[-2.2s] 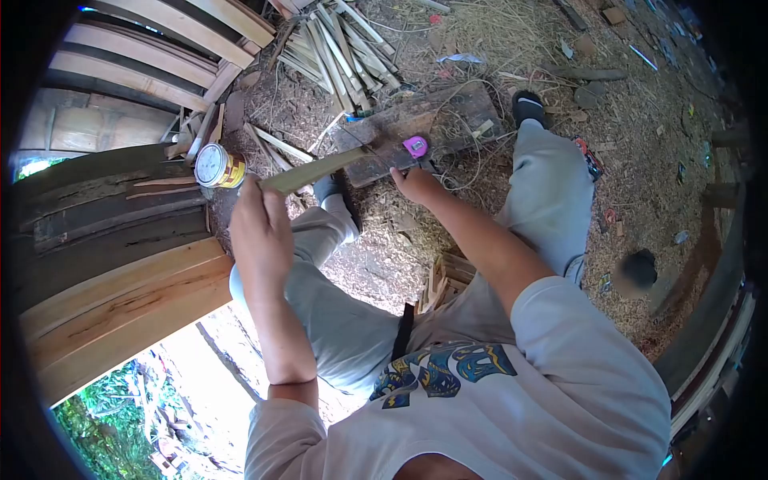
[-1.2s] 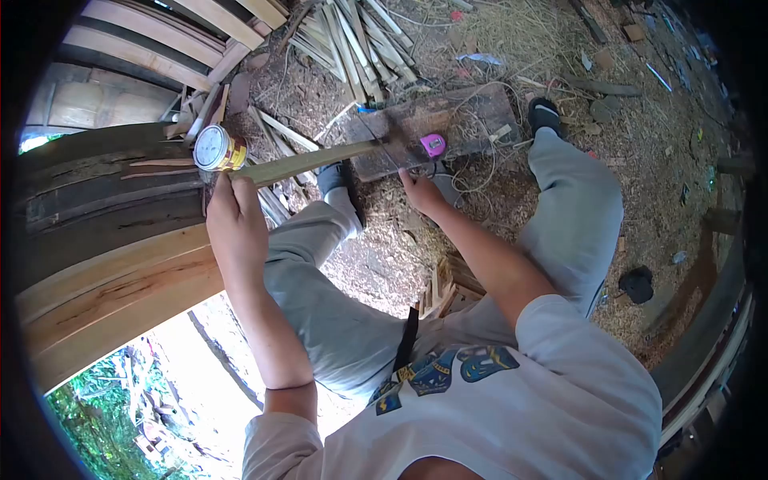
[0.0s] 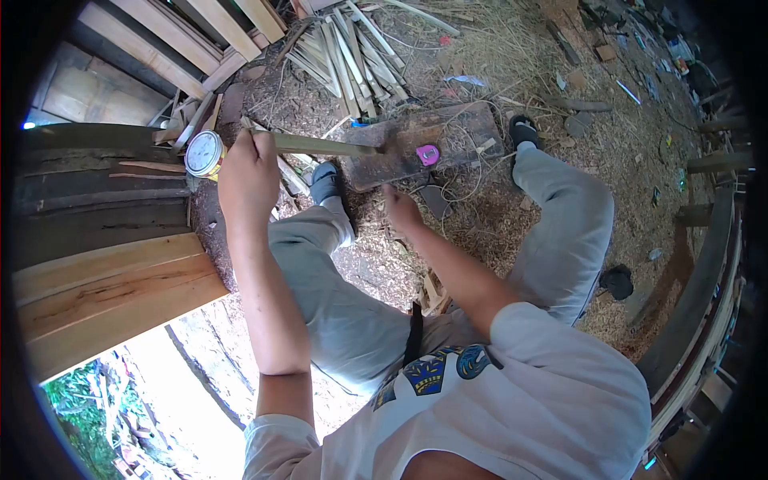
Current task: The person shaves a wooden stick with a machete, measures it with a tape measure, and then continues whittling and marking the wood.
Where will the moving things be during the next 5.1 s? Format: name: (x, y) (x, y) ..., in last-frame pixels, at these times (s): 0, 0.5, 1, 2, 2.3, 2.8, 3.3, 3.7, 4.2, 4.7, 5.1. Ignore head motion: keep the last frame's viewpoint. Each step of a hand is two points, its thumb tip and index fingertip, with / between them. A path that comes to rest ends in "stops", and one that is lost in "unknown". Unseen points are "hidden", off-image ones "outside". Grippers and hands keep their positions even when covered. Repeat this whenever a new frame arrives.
flat wooden stick: (317, 145) (319, 143) (354, 131) (369, 146) (365, 149) (366, 152) (348, 154) (321, 160) (323, 141) (318, 145) (338, 143)
machete with black handle: (384, 166) (405, 189) (412, 103) (387, 52) (382, 59) (380, 61) (351, 90) (353, 133) (404, 186) (343, 132) (411, 182)
left hand: (261, 133)/(256, 147) (246, 101)/(262, 96) (344, 90)/(338, 84) (370, 107)/(364, 103) (367, 107)/(361, 104) (370, 107)/(364, 106) (338, 120)/(331, 111) (306, 134)/(298, 126) (295, 122)/(288, 108) (288, 135)/(286, 127) (304, 125)/(302, 115)
right hand: (384, 186)/(390, 209) (418, 211)/(423, 234) (432, 132)/(418, 175) (420, 87)/(410, 144) (416, 101)/(412, 157) (411, 95)/(407, 147) (378, 107)/(377, 165) (372, 152)/(376, 192) (413, 203)/(416, 230) (365, 161)/(373, 194) (419, 199)/(427, 226)

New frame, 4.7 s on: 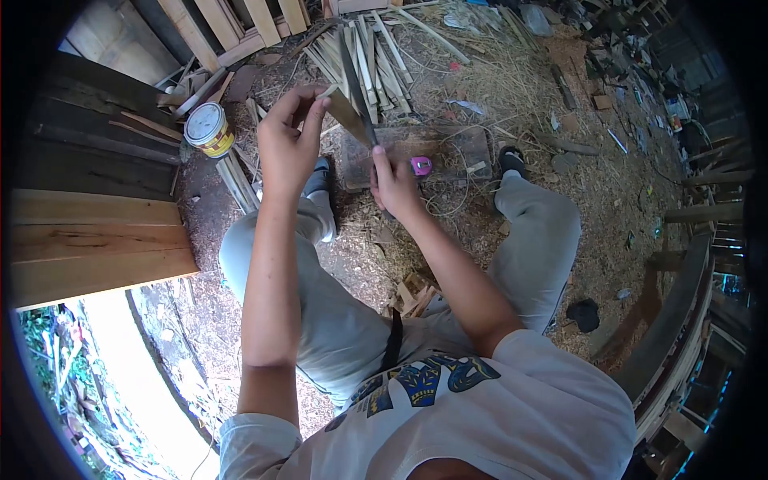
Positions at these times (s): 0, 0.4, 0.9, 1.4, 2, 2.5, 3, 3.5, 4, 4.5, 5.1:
flat wooden stick: (348, 116) (365, 119) (337, 147) (331, 141) (340, 150) (328, 151) (332, 152) (332, 140) (334, 136) (340, 133) (345, 137)
machete with black handle: (364, 118) (403, 186) (343, 142) (373, 167) (381, 173) (381, 170) (385, 171) (395, 176) (387, 167) (370, 174) (385, 173)
left hand: (324, 100)/(322, 94) (340, 95)/(339, 87) (287, 125)/(291, 126) (264, 130)/(267, 131) (257, 126)/(272, 139) (241, 135)/(264, 147) (251, 127)/(272, 140) (268, 102)/(286, 114) (273, 86)/(290, 97) (285, 83)/(303, 97) (283, 84)/(301, 95)
right hand: (378, 147)/(377, 181) (408, 204)/(412, 231) (362, 169)/(367, 197) (380, 191)/(387, 210) (377, 191)/(383, 212) (391, 191)/(400, 213) (382, 190)/(380, 215) (395, 193)/(395, 219) (388, 182)/(389, 197) (374, 194)/(384, 214) (389, 191)/(388, 219)

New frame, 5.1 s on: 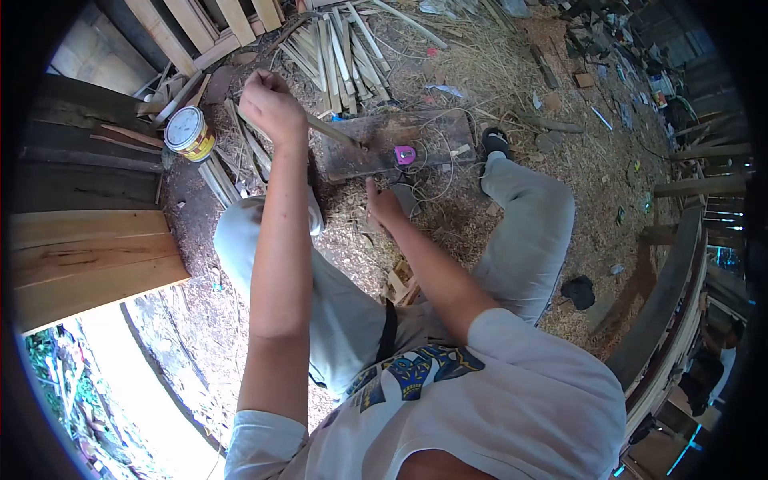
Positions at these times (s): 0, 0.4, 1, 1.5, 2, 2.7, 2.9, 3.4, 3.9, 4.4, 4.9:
flat wooden stick: (320, 126) (316, 128) (318, 125) (324, 109) (323, 119) (392, 120) (433, 137) (410, 75) (392, 90) (398, 95) (403, 100)
machete with black handle: (366, 162) (379, 167) (375, 178) (358, 147) (387, 177) (431, 95) (475, 66) (433, 52) (405, 73) (414, 59) (416, 57)
left hand: (254, 79)/(273, 88) (239, 89)/(261, 96) (251, 86)/(264, 93) (288, 66)/(282, 68) (276, 80)/(280, 81) (363, 163)/(350, 147) (385, 144)/(385, 143) (400, 32)/(384, 15) (359, 22)/(359, 21) (361, 34)/(358, 35) (340, 26)/(315, 28)
right hand: (371, 179)/(372, 207) (379, 188)/(386, 210) (376, 196)/(378, 221) (360, 170)/(358, 195) (394, 191)/(405, 212) (409, 90)/(407, 96) (446, 83)/(447, 90) (411, 96)/(424, 99) (394, 120)/(409, 112) (400, 116)/(414, 111) (405, 116)/(419, 111)

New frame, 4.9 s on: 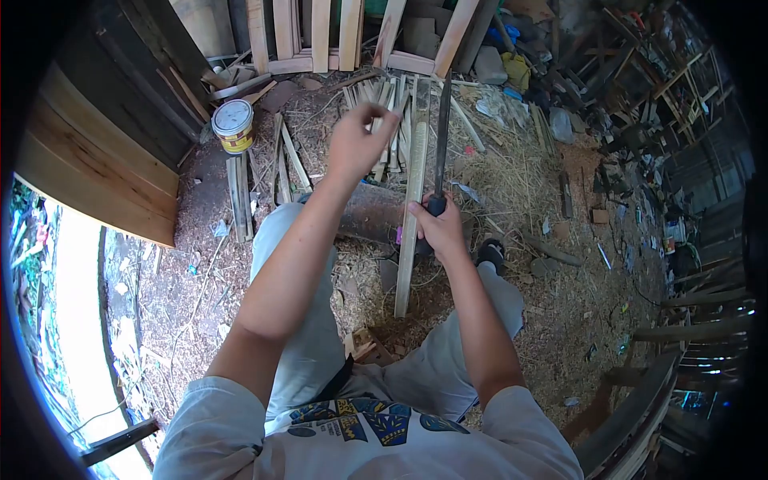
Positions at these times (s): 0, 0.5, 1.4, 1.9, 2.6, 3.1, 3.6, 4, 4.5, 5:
flat wooden stick: (415, 190) (412, 194) (408, 202) (400, 190) (402, 177) (408, 189) (419, 201) (417, 186) (409, 181) (413, 168)
machete with black handle: (440, 156) (436, 158) (405, 175) (432, 179) (425, 171) (388, 174) (371, 194) (361, 189) (398, 236) (397, 234)
left hand: (387, 107)/(369, 98) (385, 115)/(376, 113) (411, 117)/(409, 133) (408, 125)/(403, 117) (398, 134)/(388, 124) (388, 148)/(379, 155) (371, 175)/(361, 196) (380, 161)/(360, 188) (398, 174)/(366, 194) (384, 115)/(368, 146)
right hand: (411, 204)/(425, 204) (408, 206)/(422, 205) (404, 225)/(405, 224) (416, 204)/(418, 216) (407, 208)/(412, 210) (381, 226)/(388, 235) (375, 244)/(379, 252) (375, 236)/(382, 245) (395, 265)/(400, 274) (388, 261)/(390, 271)

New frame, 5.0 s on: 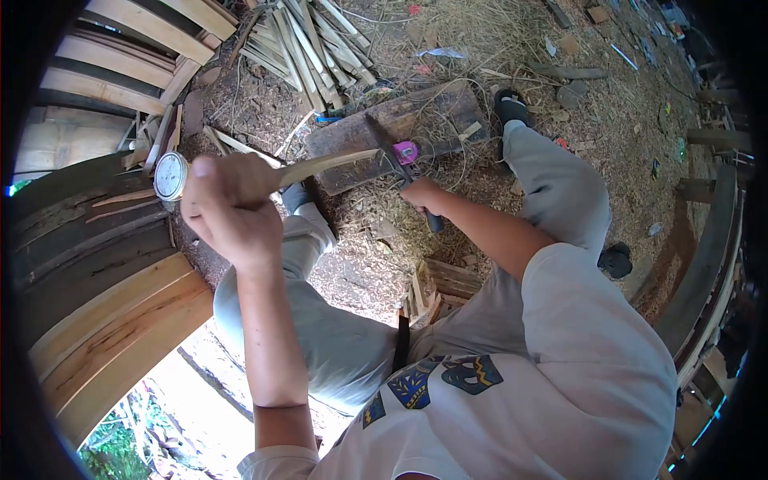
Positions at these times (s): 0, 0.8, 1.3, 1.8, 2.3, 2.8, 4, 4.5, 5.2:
flat wooden stick: (314, 166) (274, 188) (271, 194) (283, 216) (273, 236) (257, 230) (268, 265) (258, 251) (252, 215)
machete with black handle: (394, 158) (397, 170) (363, 152) (395, 177) (398, 186) (327, 187) (384, 210) (382, 199) (386, 190)
left hand: (197, 158)/(230, 205) (153, 184)/(194, 194) (159, 159)/(201, 169) (174, 165)/(213, 177) (168, 191)/(210, 200) (153, 218)/(175, 205) (172, 247)/(186, 246) (165, 219)/(179, 216) (154, 187)/(174, 176)
right hand: (402, 194)/(411, 203) (413, 199)/(424, 205) (374, 203)/(380, 211) (398, 214)/(403, 223) (398, 219)/(405, 229) (329, 228)/(338, 230) (372, 240)/(381, 249) (380, 233)/(386, 243) (383, 219)/(390, 228)

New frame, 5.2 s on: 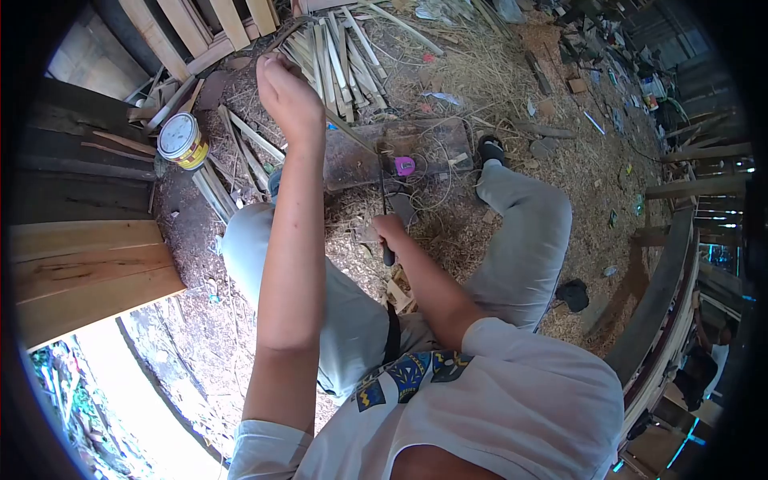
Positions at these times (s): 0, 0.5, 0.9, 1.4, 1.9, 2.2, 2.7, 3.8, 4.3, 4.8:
flat wooden stick: (336, 120) (341, 124) (349, 121) (348, 120) (348, 137) (346, 142) (347, 146) (399, 230) (418, 233) (408, 231)
machete with black handle: (383, 192) (386, 174) (398, 184) (353, 132) (397, 198) (368, 158) (397, 211) (359, 242) (376, 217) (368, 221)
left hand: (270, 63)/(291, 65) (274, 70)/(287, 71) (297, 61)/(287, 59) (302, 62)/(323, 73) (277, 73)/(287, 100) (281, 77)/(288, 111) (294, 82)/(297, 114) (379, 270)/(386, 281) (409, 276)/(408, 275) (393, 276)/(391, 276)
right hand: (375, 217)/(380, 227) (384, 204)/(390, 210) (391, 213)/(396, 220) (352, 168)/(362, 175) (401, 230)/(406, 238) (366, 197)/(374, 207) (397, 239)/(406, 254) (393, 295)/(402, 290) (408, 272)/(414, 266) (399, 272)/(403, 266)

